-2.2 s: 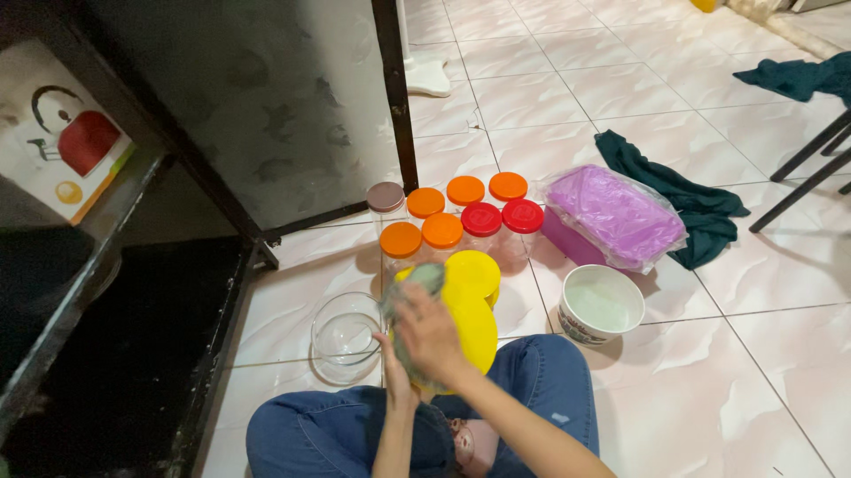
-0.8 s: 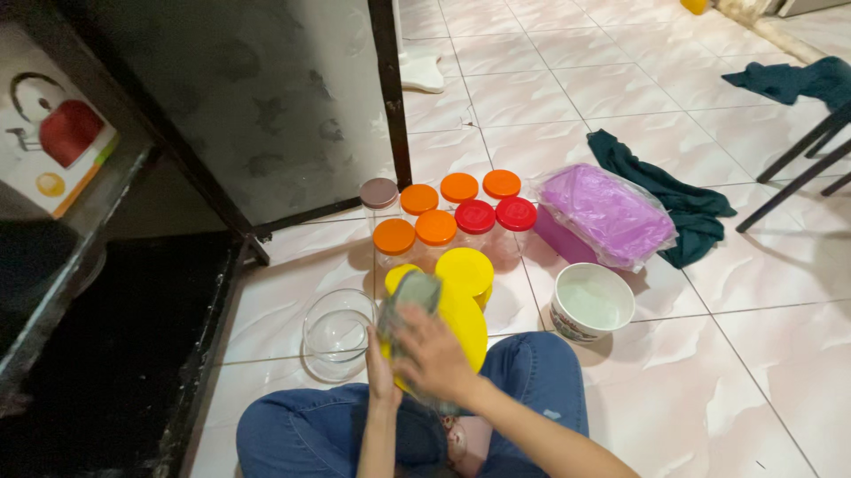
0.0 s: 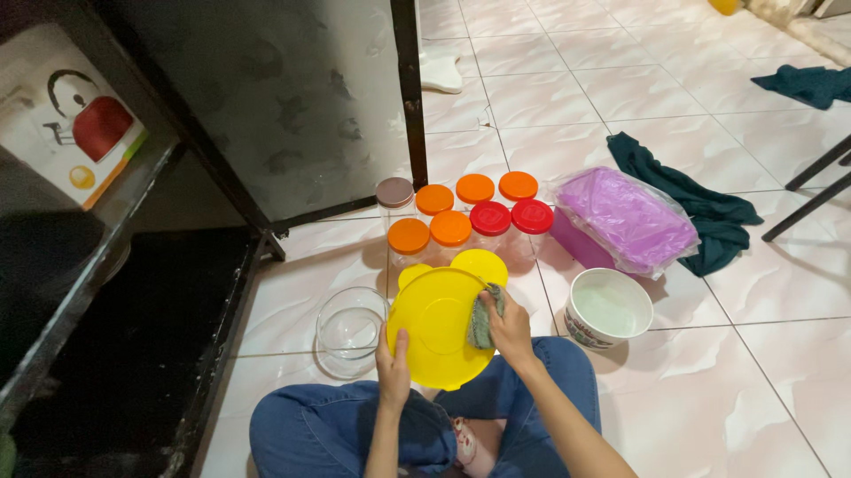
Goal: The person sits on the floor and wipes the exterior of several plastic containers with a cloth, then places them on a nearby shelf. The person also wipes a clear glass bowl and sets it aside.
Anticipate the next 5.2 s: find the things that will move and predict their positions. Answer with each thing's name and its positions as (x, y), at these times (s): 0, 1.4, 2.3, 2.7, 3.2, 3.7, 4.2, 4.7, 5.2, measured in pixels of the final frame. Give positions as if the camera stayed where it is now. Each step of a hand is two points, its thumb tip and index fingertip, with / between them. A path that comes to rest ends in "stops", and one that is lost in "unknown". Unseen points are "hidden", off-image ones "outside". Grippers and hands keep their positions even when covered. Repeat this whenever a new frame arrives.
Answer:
large round yellow lid: (440, 328) (453, 360) (426, 323) (421, 325) (412, 296) (446, 221) stops
grey-green wiping cloth: (484, 319) (446, 304) (421, 350) (463, 306) (455, 313) (512, 308) (516, 299) (516, 308) (526, 309)
left hand: (400, 330)/(396, 316) (400, 325)/(427, 317) (362, 332)/(382, 318) (366, 336)/(386, 318) (360, 306)/(377, 295) (402, 221)/(406, 219) (432, 225)/(402, 223) (319, 313)/(291, 308) (330, 334)/(316, 320)
right hand: (483, 293)/(486, 292) (447, 314)/(442, 282) (427, 405)/(412, 381) (456, 329)/(448, 294) (470, 333)/(455, 301) (523, 302)/(522, 287) (527, 292)/(523, 280) (529, 299)/(523, 286) (540, 303)/(532, 287)

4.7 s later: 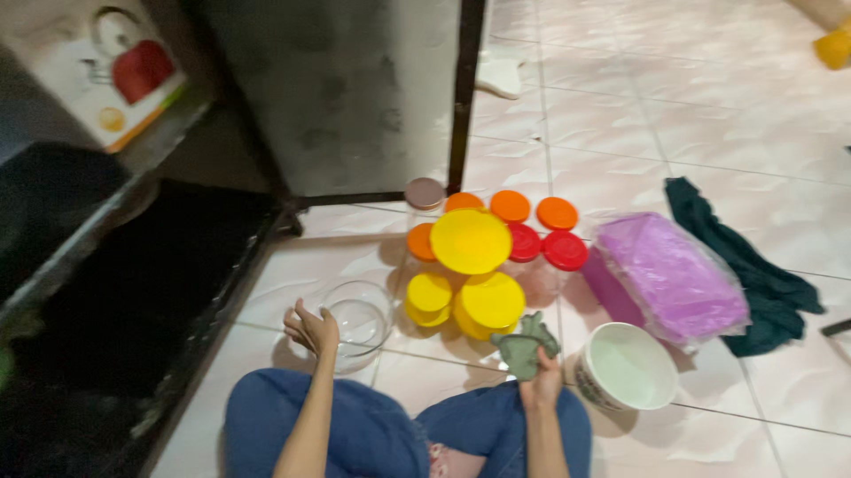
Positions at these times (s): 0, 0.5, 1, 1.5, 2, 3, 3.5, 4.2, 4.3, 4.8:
grey-green wiping cloth: (525, 348) (535, 352) (533, 374) (584, 405) (594, 383) (594, 389) (603, 421) (525, 457) (531, 435) (509, 455)
clear glass bowl: (348, 324) (361, 315) (545, 411) (565, 433) (557, 429) (572, 442) (581, 448) (573, 439) (570, 439) (560, 438)
left hand: (323, 305)/(296, 294) (329, 329)/(319, 311) (516, 381)/(518, 351) (577, 376)/(597, 368) (589, 370)/(591, 363) (604, 417)/(581, 346) (592, 420)/(597, 379) (533, 379)/(574, 380) (529, 378)/(569, 377) (494, 368)/(553, 374)
right hand: (541, 341)/(538, 325) (552, 350)/(547, 330) (529, 389)/(531, 370) (555, 440)/(563, 410) (570, 410)/(569, 382) (583, 398)/(604, 378) (608, 424)/(613, 418) (527, 473)/(522, 452) (515, 442)/(518, 414) (514, 467)/(518, 435)

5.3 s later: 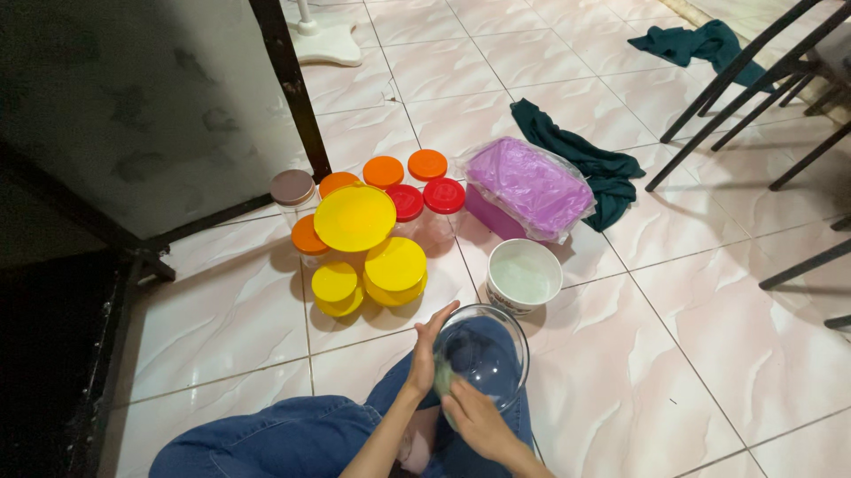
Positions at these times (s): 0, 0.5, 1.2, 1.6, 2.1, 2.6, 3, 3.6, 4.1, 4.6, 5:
grey-green wiping cloth: (445, 382) (472, 338) (471, 378) (534, 330) (492, 311) (487, 389) (487, 311) (486, 340) (469, 343) (509, 332) (481, 359)
clear glass bowl: (481, 357) (476, 354) (472, 340) (490, 356) (485, 346) (464, 338) (470, 347) (458, 345) (451, 348) (473, 350) (488, 361)
left hand: (419, 323)/(457, 303) (434, 312)/(450, 302) (459, 355)/(459, 343) (483, 361)/(490, 377) (460, 345)/(481, 362) (403, 338)/(416, 343) (422, 335)/(438, 352) (407, 334)/(422, 350) (403, 333)/(416, 347) (425, 341)/(440, 365) (459, 365)/(473, 375)
right hand: (448, 400)/(444, 378) (464, 364)/(470, 336) (473, 395)/(477, 378) (523, 346)/(537, 321) (502, 308)/(498, 299) (479, 395)/(495, 376) (494, 317)/(493, 299) (491, 356)/(493, 328) (467, 357)/(463, 333) (521, 321)/(512, 307) (482, 376)/(476, 356)

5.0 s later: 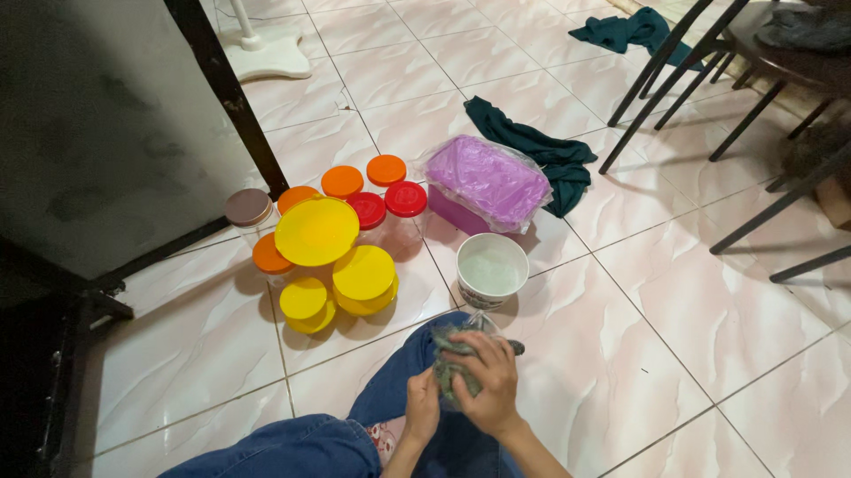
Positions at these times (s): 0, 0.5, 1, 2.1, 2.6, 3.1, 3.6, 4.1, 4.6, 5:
grey-green wiping cloth: (456, 357) (457, 362) (491, 331) (453, 348) (478, 329) (456, 323) (476, 320) (448, 373) (480, 325) (466, 357)
clear glass bowl: (465, 358) (467, 363) (477, 378) (468, 368) (447, 361) (470, 365) (441, 347) (458, 345) (439, 338) (433, 352)
left hand: (437, 366)/(453, 374) (441, 376)/(452, 386) (440, 388)/(444, 410) (428, 338)/(442, 360) (383, 335)/(403, 363) (441, 331)/(440, 354) (385, 333)/(398, 359) (400, 336)/(425, 347) (385, 326)/(400, 346) (380, 334)/(395, 354)
right hand: (458, 374)/(450, 355) (458, 371)/(448, 354) (495, 325)/(486, 312) (441, 344)/(456, 339) (479, 303)/(467, 308) (440, 322)/(451, 319) (477, 304)/(472, 296) (433, 392)/(437, 366) (484, 317)/(482, 303) (465, 358)/(467, 332)

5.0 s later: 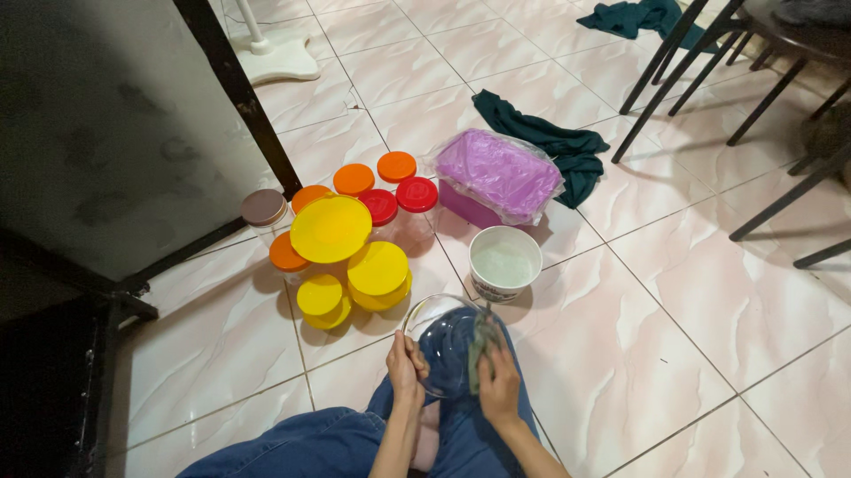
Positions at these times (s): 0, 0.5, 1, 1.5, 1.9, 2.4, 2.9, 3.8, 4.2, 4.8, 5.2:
grey-green wiping cloth: (480, 351) (486, 359) (457, 362) (496, 319) (479, 334) (459, 338) (451, 365) (497, 363) (501, 351) (508, 323) (498, 324)
clear glass bowl: (447, 347) (454, 345) (462, 344) (469, 347) (475, 355) (471, 356) (426, 330) (453, 385) (449, 352) (473, 352) (482, 348)
left hand: (394, 330)/(409, 349) (400, 331)/(414, 351) (412, 338)/(425, 360) (422, 343)/(434, 366) (435, 348)/(447, 371) (421, 352)/(433, 374) (371, 342)/(380, 353) (414, 329)/(407, 356) (372, 306)/(406, 321) (439, 315)/(434, 327) (452, 333)/(454, 347)
right hand: (479, 351)/(480, 326) (489, 365)/(494, 341) (461, 380)/(449, 360) (500, 314)/(498, 301) (477, 329)/(478, 313) (457, 342)/(452, 325) (465, 371)/(471, 350) (485, 344)/(476, 351) (511, 328)/(492, 329) (503, 308)/(491, 302) (485, 312)/(482, 308)

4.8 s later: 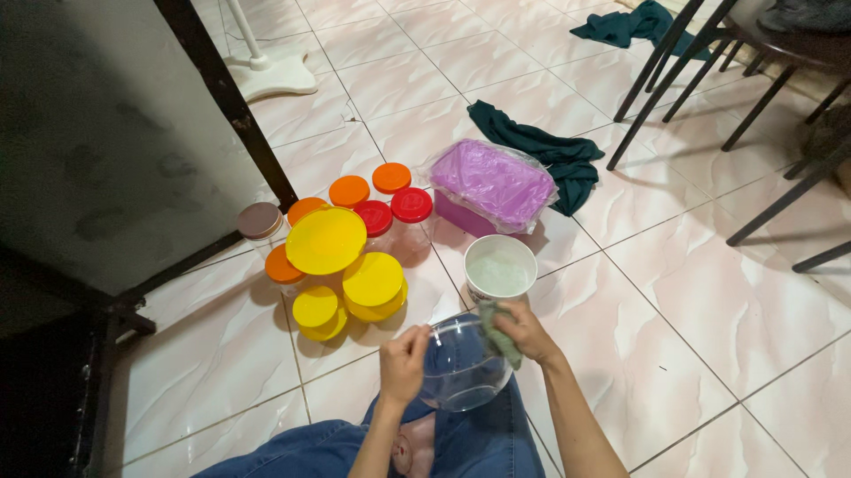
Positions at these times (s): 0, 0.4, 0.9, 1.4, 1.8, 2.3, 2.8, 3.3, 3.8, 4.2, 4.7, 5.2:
grey-green wiping cloth: (499, 333) (489, 334) (436, 334) (488, 321) (445, 344) (438, 356) (484, 348) (425, 349) (454, 350) (491, 356) (463, 354) (459, 389)
clear glass bowl: (463, 362) (473, 359) (459, 351) (455, 348) (458, 348) (460, 348) (437, 344) (446, 352) (440, 353) (444, 352) (457, 357) (456, 355)
left hand: (427, 326)/(423, 337) (442, 344)/(444, 357) (414, 341)/(432, 355) (403, 352)/(423, 369) (408, 359)/(433, 365) (403, 354)/(431, 348) (380, 353)/(390, 371) (389, 351)/(400, 371) (386, 353)/(399, 373) (390, 353)/(406, 374) (409, 360)/(429, 381) (402, 358)/(421, 380)
right hand: (493, 317)/(482, 312) (475, 322)/(473, 318) (434, 354)/(433, 324) (494, 304)/(478, 300) (442, 364)/(443, 341) (433, 380)/(434, 366) (494, 349)/(496, 332) (419, 374)/(417, 357) (452, 367)/(447, 344) (496, 352)/(496, 339) (461, 370)/(461, 343) (456, 406)/(462, 373)

